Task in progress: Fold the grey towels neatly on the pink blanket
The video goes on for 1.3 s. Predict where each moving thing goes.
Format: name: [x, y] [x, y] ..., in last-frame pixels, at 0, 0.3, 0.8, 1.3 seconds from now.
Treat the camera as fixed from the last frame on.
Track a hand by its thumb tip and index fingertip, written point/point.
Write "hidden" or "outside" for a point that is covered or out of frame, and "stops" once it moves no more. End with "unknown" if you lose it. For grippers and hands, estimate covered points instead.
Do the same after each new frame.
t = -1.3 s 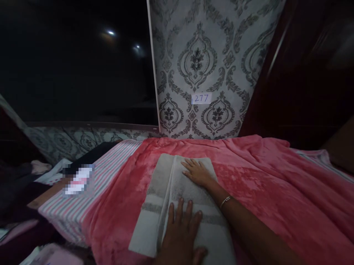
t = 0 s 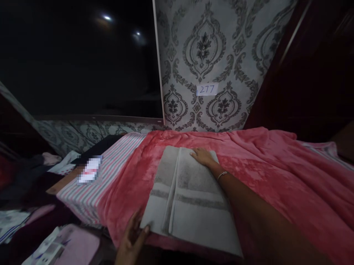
grey folded towel: [191, 195] [190, 195] [192, 191] [213, 198]
left hand: [146, 223]/[142, 210] [167, 233]/[163, 218] [170, 205]/[167, 198] [174, 170]/[173, 168]
right hand: [190, 154]/[191, 150] [191, 154]/[192, 150] [201, 150]/[203, 148] [249, 182]/[246, 185]

